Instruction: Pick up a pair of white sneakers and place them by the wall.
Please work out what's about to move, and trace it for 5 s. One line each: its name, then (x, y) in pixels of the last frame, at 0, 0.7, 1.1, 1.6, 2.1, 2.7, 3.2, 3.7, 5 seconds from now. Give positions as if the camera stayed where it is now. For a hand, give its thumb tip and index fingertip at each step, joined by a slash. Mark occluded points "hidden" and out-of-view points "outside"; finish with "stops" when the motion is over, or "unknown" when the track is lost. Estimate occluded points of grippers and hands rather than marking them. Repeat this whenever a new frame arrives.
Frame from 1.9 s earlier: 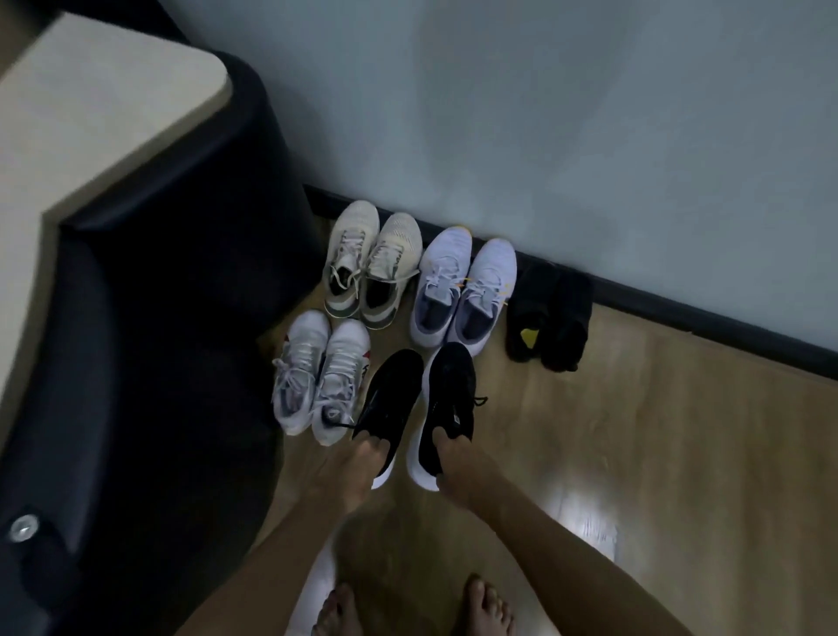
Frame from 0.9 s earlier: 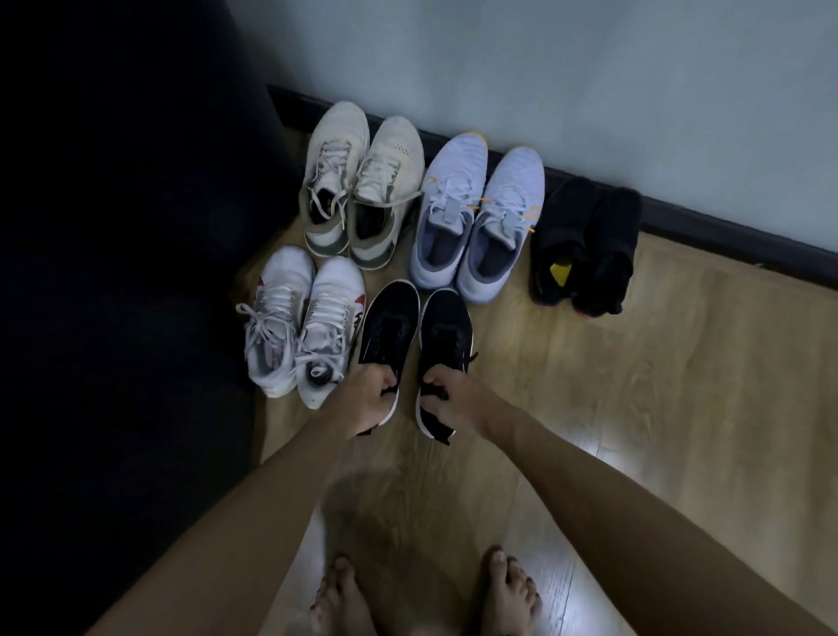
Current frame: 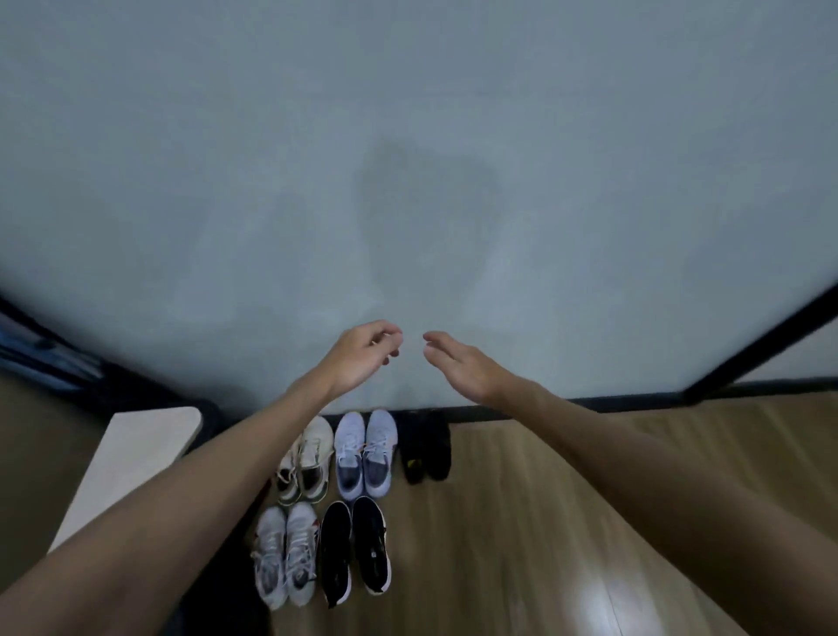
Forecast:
left hand: (398, 337)/(403, 340) outside outside unknown
right hand: (426, 348)/(424, 336) outside outside unknown

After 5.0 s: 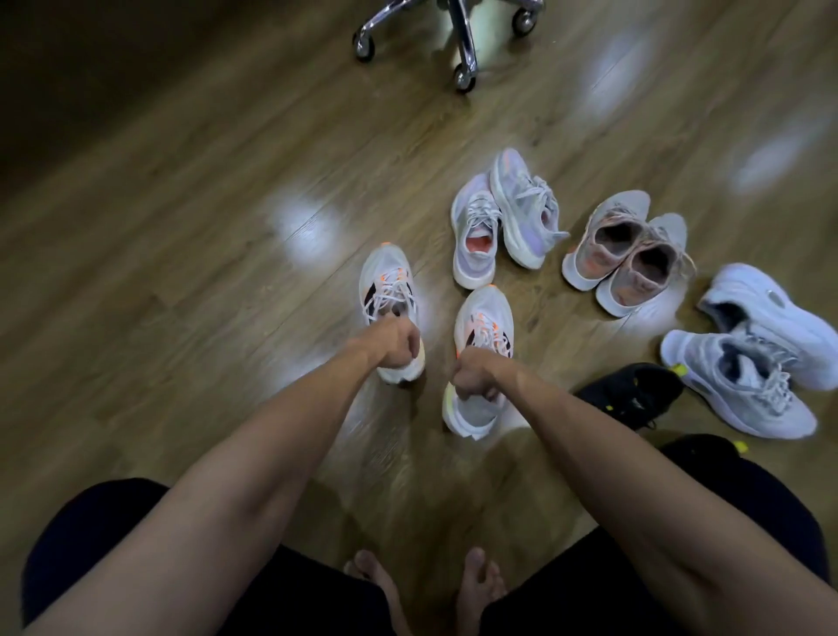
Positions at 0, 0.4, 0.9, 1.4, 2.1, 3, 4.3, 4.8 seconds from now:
white sneaker with orange and black accents: (390, 308) (347, 330) hidden hidden hidden hidden hidden hidden
white sneaker with orange and black accents: (479, 357) (457, 334) outside hidden hidden hidden hidden hidden
left hand: (403, 348)/(416, 355) (354, 290)/(365, 300) unknown
right hand: (465, 393)/(468, 395) (446, 268)/(455, 289) unknown

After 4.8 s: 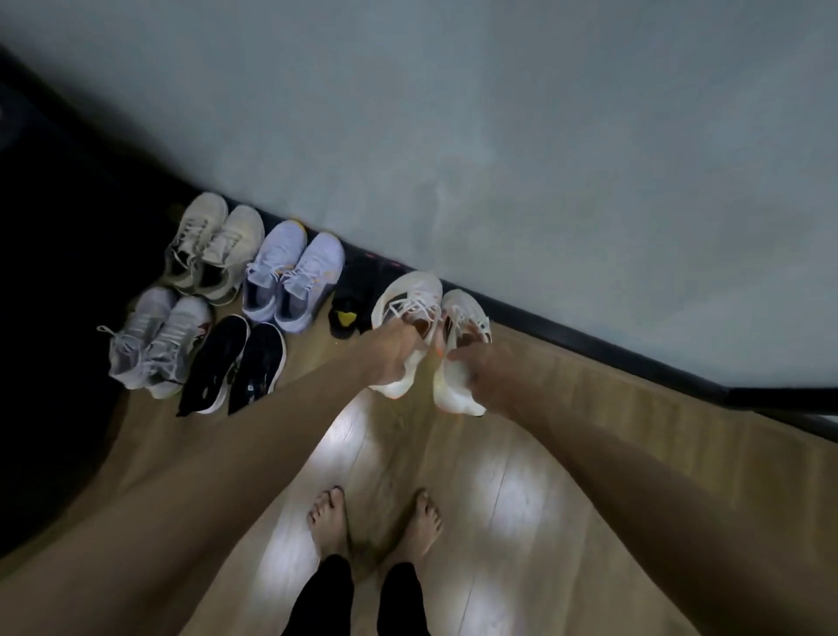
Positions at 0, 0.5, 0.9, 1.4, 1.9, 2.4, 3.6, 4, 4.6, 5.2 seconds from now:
white sneaker with orange and black accents: (405, 328) (411, 329) (420, 321) (417, 325) (416, 326) (416, 329) hidden (416, 333) stops
white sneaker with orange and black accents: (462, 349) (450, 344) (451, 336) (451, 337) (451, 337) (455, 334) hidden hidden (454, 338) (454, 344)
left hand: (397, 356)/(423, 346) (389, 360)/(415, 348) (386, 353)/(398, 354) (394, 369)/(404, 351) (398, 372)/(404, 355) (365, 330)/(347, 327) (363, 329)/(348, 321) (417, 348)/(416, 331) (404, 358)/(395, 358) (481, 220)/(475, 251)
right hand: (471, 378)/(450, 354) (457, 380)/(446, 370) (440, 373)/(431, 361) (438, 382)/(427, 371) (431, 381)/(422, 372) (408, 354)/(434, 361) unknown

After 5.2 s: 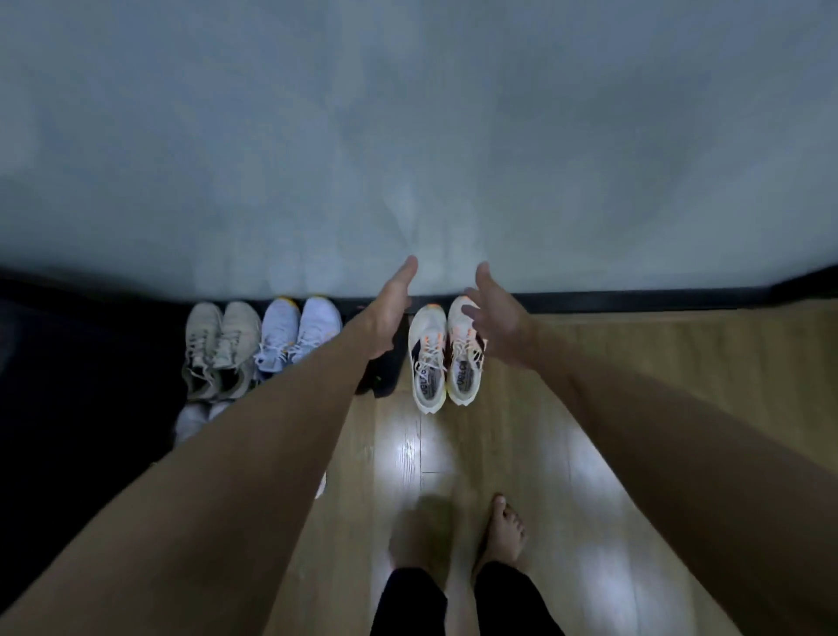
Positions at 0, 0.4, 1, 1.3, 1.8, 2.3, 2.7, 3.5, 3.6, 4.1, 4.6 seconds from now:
left hand: (420, 258)/(432, 282) (534, 8)/(512, 107) unknown
right hand: (480, 262)/(456, 295) outside/(597, 118) unknown

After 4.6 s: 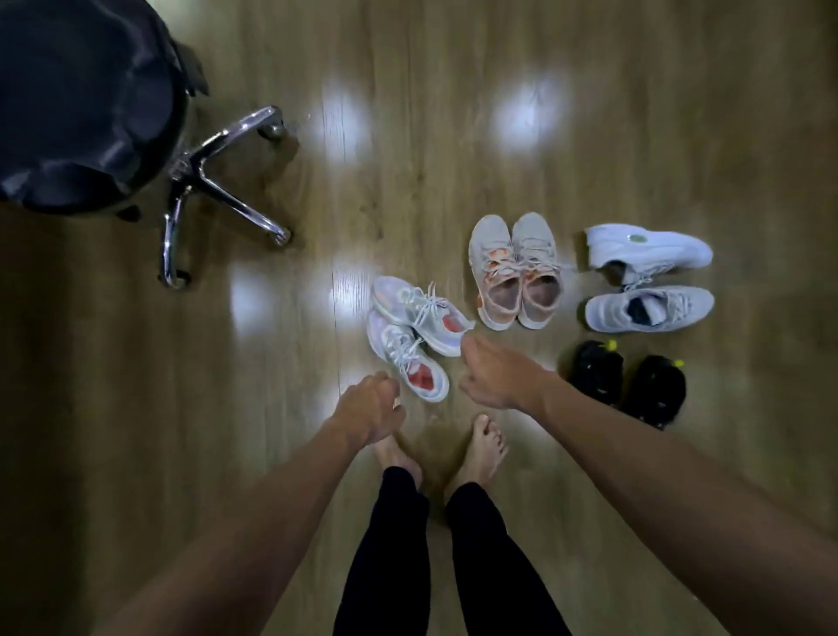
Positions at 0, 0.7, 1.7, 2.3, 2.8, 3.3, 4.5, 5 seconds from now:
left hand: (402, 404)/(396, 396) (432, 396)/(438, 394) unknown
right hand: (466, 377)/(469, 354) (459, 357)/(438, 349) unknown

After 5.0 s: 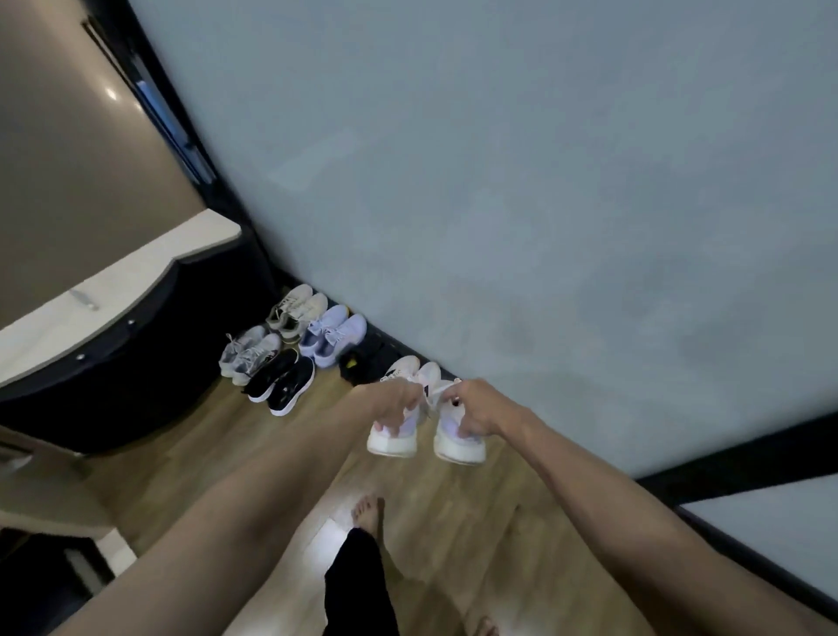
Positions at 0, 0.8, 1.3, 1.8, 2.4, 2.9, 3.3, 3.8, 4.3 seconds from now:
white and lilac sneaker with red insole: (395, 422) (424, 352) (431, 388) (439, 395) (444, 391) (438, 380) (438, 380) (438, 380) hidden
white and lilac sneaker with red insole: (457, 425) (452, 367) (453, 401) (459, 410) (460, 406) (455, 399) (455, 399) (455, 399) hidden
left hand: (392, 430)/(410, 408) (421, 375)/(425, 374) (419, 415)/(429, 412) (430, 428)/(437, 423) (433, 422)/(437, 418) (432, 406)/(432, 408) (424, 302)/(417, 306) (343, 112)/(347, 121) outside
right hand: (465, 427)/(442, 403) (450, 392)/(450, 388) (447, 434)/(449, 427) (451, 438)/(452, 435) (448, 434)/(450, 422) (437, 406)/(443, 409) (426, 295)/(431, 304) (358, 109)/(360, 131) outside

